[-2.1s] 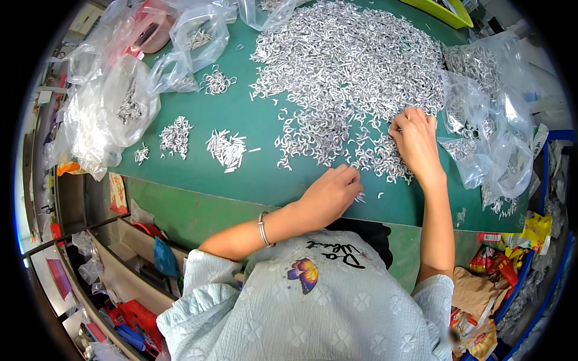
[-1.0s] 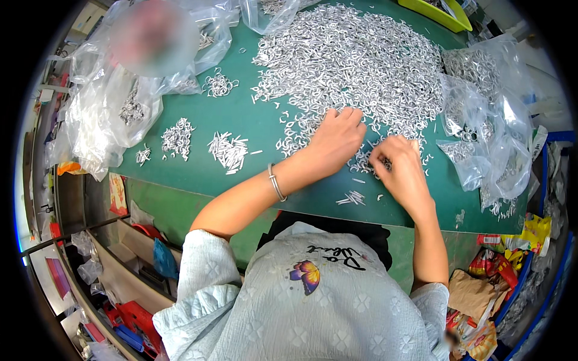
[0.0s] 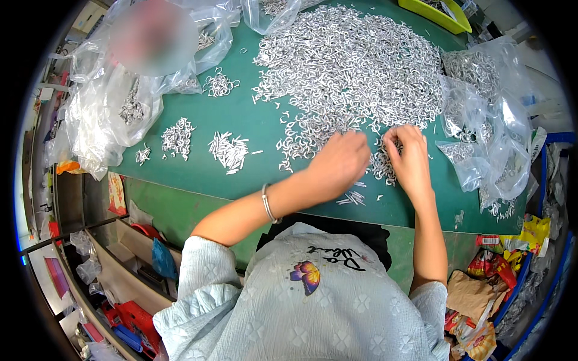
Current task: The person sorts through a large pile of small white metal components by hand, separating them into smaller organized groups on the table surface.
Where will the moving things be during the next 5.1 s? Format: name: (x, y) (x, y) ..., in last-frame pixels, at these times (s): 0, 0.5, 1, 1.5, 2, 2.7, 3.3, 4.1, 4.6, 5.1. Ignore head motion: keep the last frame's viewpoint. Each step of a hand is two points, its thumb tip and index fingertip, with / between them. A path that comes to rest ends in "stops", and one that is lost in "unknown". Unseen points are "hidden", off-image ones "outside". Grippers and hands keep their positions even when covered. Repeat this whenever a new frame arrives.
left hand: (361, 165)/(361, 161) (347, 194)/(356, 188) (346, 130)/(346, 124) (349, 124)/(346, 123) (349, 123)/(348, 123) (349, 183)/(356, 177) (357, 210)/(368, 197) (355, 203)/(364, 192) (348, 188)/(357, 174) (348, 187)/(359, 173)
right hand: (383, 144)/(385, 142) (390, 147)/(393, 146) (394, 154)/(398, 151) (384, 147)/(384, 145) (385, 168)/(390, 160) (391, 154)/(387, 142) (402, 153)/(410, 154) (401, 164)/(408, 163) (370, 187)/(374, 183) (370, 190)/(372, 186)

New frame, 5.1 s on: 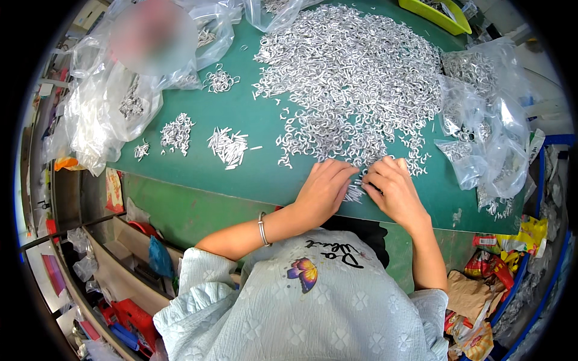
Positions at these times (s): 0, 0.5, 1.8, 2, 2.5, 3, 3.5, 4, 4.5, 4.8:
small curved metal piece: hidden hidden hidden hidden hidden hidden (384, 141) (359, 165) (353, 165) (355, 160)
left hand: (346, 184)/(357, 170) (358, 210)/(366, 191) (328, 197)/(337, 182) (328, 197)/(339, 183) (334, 193)/(336, 176) (337, 200)/(342, 188) (338, 200)/(343, 187) (338, 187)/(343, 166) (345, 167)/(346, 162) (345, 157)/(352, 160)
right hand: (368, 186)/(370, 183) (409, 143)/(410, 134) (371, 141)/(375, 140) (371, 138)/(374, 137) (348, 172)/(349, 169) (389, 128)/(394, 127) (388, 141)/(384, 135) (362, 166)/(359, 159) (361, 167)/(354, 165) (363, 165)/(355, 162)

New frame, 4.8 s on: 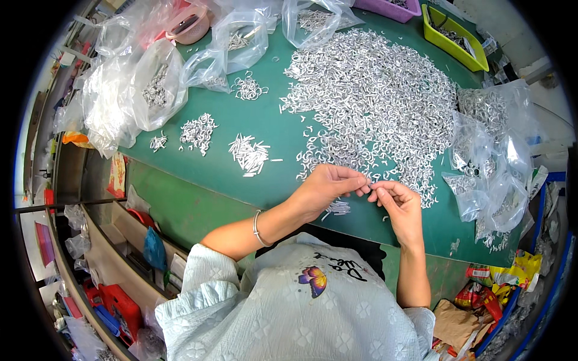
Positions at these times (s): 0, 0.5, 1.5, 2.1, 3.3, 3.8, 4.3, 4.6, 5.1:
small curved metal piece: (369, 184) (379, 188) (360, 143) (357, 124) (367, 124) (371, 119) (391, 129) (395, 133) hidden
left hand: (361, 180)/(366, 184) (371, 191)/(375, 192) (356, 145)/(359, 143) (349, 128)/(352, 124) (357, 125)/(362, 120) (358, 120)/(365, 118) (383, 136)/(386, 123) (386, 138)/(388, 125) (392, 86)/(395, 89)
right hand: (376, 190)/(369, 186) (382, 190)/(382, 175) (384, 131)/(390, 111) (373, 88)/(374, 87) (378, 133)/(371, 134) (390, 131)/(382, 130) (398, 134)/(392, 129) (404, 134)/(395, 132) (408, 145)/(403, 138)

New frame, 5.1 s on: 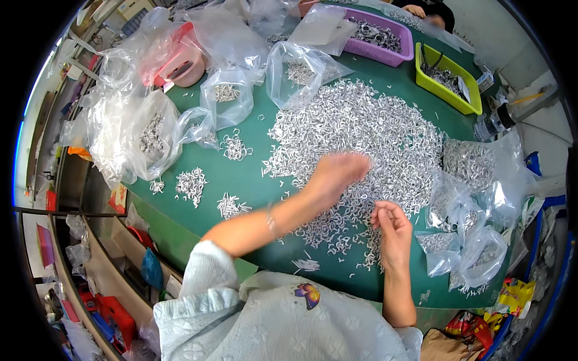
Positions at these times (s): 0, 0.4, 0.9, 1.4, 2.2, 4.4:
left hand: (363, 155)/(367, 154) (472, 251)/(488, 239) outside (332, 245)/(335, 239) (323, 239)/(327, 232) (355, 195)/(360, 191)
right hand: (376, 211)/(372, 203) (371, 218)/(368, 213) (385, 234)/(387, 230) (374, 194)/(376, 193) (379, 203)/(382, 199) (347, 257)/(348, 252)

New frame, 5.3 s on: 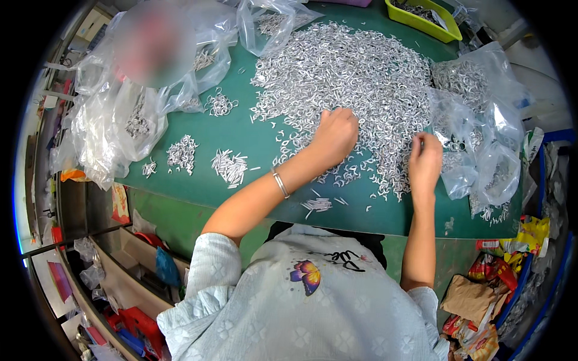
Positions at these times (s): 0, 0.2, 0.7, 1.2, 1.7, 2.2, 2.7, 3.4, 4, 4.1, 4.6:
left hand: (354, 133)/(354, 130) (355, 153)/(356, 148) (337, 207)/(342, 202) (316, 212)/(319, 199) (320, 229)/(320, 222) (314, 222)/(331, 227) (325, 229)/(326, 204) (331, 216)/(327, 208) (313, 209)/(309, 202) (306, 206)/(302, 198) (279, 198)/(276, 194)
right hand: (414, 140)/(417, 138) (423, 137)/(429, 137) (422, 145)/(429, 144) (418, 144)/(422, 145) (352, 197)/(353, 197) (331, 214)/(335, 195) (334, 200)/(332, 191) (320, 177)/(315, 169) (314, 172)/(315, 164) (321, 168)/(320, 160) (300, 171)/(297, 166)

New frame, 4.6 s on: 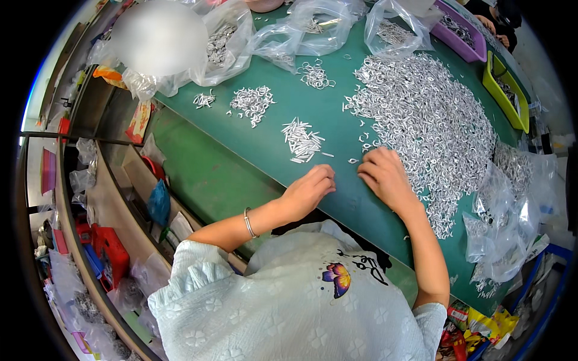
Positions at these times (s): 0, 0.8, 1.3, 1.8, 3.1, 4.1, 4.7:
left hand: (331, 191)/(332, 187) (332, 145)/(332, 134) (395, 167)/(413, 158) (397, 167)/(409, 153) (396, 157)/(405, 153) (395, 182)/(399, 175) (379, 210)/(385, 204)
right hand: (363, 177)/(364, 171) (394, 199)/(406, 178) (417, 186)/(428, 170) (397, 200)/(409, 179) (419, 181)/(423, 180) (404, 188)/(412, 188) (396, 211)/(400, 211)

